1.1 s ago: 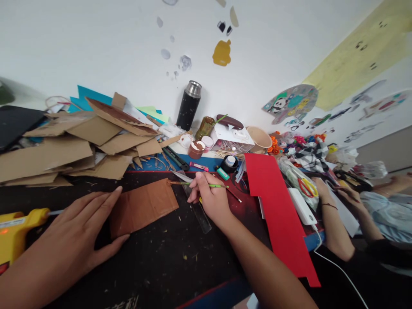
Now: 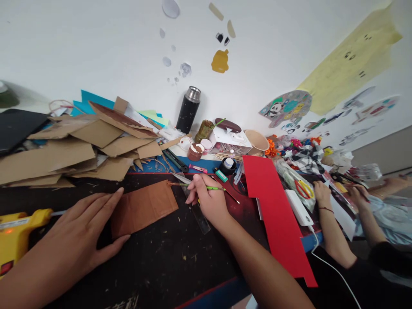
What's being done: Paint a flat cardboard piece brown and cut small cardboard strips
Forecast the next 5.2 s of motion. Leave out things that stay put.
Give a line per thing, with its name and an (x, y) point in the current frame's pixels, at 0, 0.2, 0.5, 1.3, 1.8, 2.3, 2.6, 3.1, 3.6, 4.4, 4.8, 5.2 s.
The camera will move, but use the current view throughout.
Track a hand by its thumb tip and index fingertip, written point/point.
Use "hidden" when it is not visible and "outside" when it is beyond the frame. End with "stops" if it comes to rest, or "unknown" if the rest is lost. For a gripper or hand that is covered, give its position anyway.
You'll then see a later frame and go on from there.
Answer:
green-handled paintbrush: (197, 186) (198, 189) (203, 198) (195, 199) (189, 195) (185, 195) (189, 206) (184, 214) (201, 206) (195, 209) (203, 210) (204, 204)
right hand: (194, 173)/(188, 190) (195, 176)/(189, 193) (200, 184)/(195, 201) (192, 186)/(186, 204) (185, 182)/(179, 201) (182, 181)/(176, 199) (187, 191)/(181, 212) (181, 198)/(175, 220) (201, 192)/(195, 211) (194, 195)/(187, 215) (203, 195)/(197, 214) (203, 190)/(197, 208)

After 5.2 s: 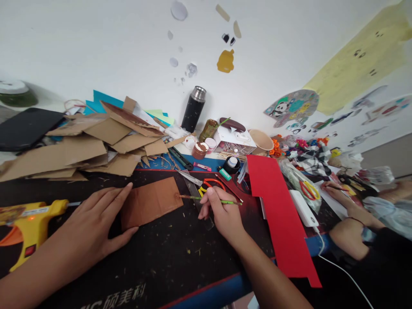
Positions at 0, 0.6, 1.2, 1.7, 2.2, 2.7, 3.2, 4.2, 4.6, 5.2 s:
green-handled paintbrush: (209, 200) (212, 207) (183, 217) (187, 216) (202, 204) (198, 193) (188, 194) (178, 198) (178, 217) (186, 214)
right hand: (208, 186)/(201, 204) (212, 193)/(206, 213) (181, 204)/(176, 225) (185, 201)/(180, 224) (200, 189)/(194, 208) (194, 179)/(189, 197) (182, 182)/(177, 201) (173, 187)/(167, 205) (176, 204)/(169, 224) (183, 204)/(175, 223)

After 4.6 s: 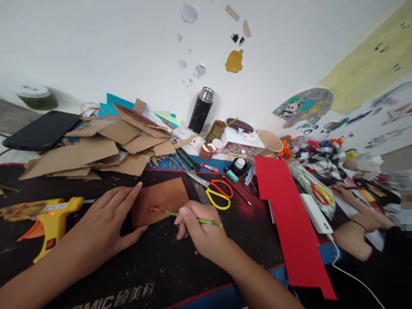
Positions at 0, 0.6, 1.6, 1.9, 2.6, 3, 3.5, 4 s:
green-handled paintbrush: (186, 217) (194, 215) (180, 213) (176, 199) (188, 215) (179, 216) (179, 194) (173, 195)
right hand: (184, 204)/(177, 224) (191, 205)/(183, 224) (175, 202)/(169, 222) (170, 189)/(165, 208) (184, 202)/(178, 224) (175, 204)/(169, 224) (175, 183)/(169, 201) (166, 184)/(162, 203)

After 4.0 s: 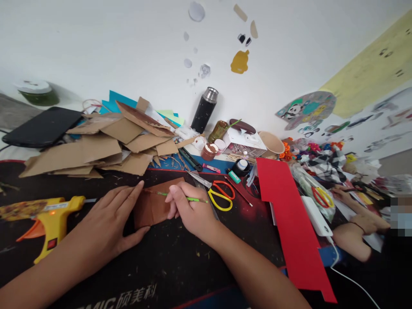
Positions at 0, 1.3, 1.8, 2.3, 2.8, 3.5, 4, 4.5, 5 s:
green-handled paintbrush: (177, 196) (181, 205) (196, 219) (202, 217) (193, 228) (209, 218) (198, 221) (219, 199) (231, 195)
left hand: (148, 225)/(145, 181) (148, 223)/(144, 181) (148, 224)/(144, 181) (141, 227)/(144, 185) (140, 225)/(144, 185) (140, 224)/(143, 186) (142, 229)/(143, 185) (138, 223)/(147, 185) (133, 217)/(146, 177)
right hand: (171, 185)/(166, 204) (178, 193)/(171, 212) (195, 205)/(188, 226) (202, 203)/(195, 223) (191, 213)/(184, 236) (209, 203)/(202, 223) (198, 206)/(191, 227) (225, 186)/(212, 203) (241, 180)/(227, 194)

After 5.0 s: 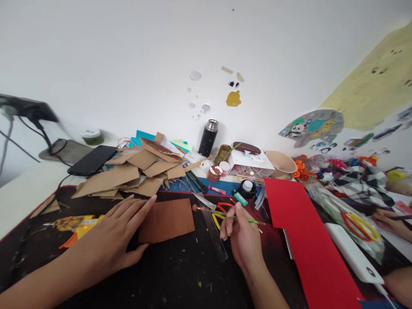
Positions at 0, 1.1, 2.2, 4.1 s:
green-handled paintbrush: (229, 216) (223, 217) (220, 220) (216, 222)
brown-painted cardboard rectangle: (167, 220) (137, 162) (139, 161) (141, 161)
left hand: (142, 236)/(154, 198) (119, 165)/(130, 143) (126, 162)/(134, 143) (137, 159)/(137, 143)
right hand: (237, 201)/(227, 216) (230, 203)/(222, 219) (227, 204)/(218, 222) (225, 206)/(215, 224)

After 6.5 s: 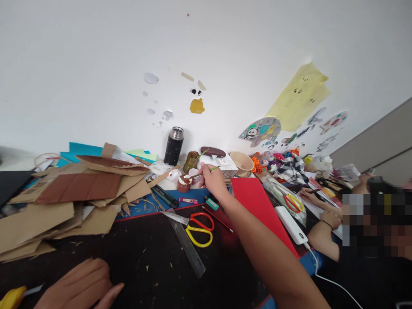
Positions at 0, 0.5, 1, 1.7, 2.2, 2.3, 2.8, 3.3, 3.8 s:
green-handled paintbrush: (202, 173) (199, 175) (199, 175) (202, 184) stops
right hand: (199, 160)/(198, 174) (193, 164)/(194, 177) (191, 162)/(194, 173) (197, 181)/(202, 191) (200, 187)/(201, 193) (197, 192)/(196, 196) (172, 193)/(168, 203) (166, 210)/(163, 217) (155, 217)/(157, 220)

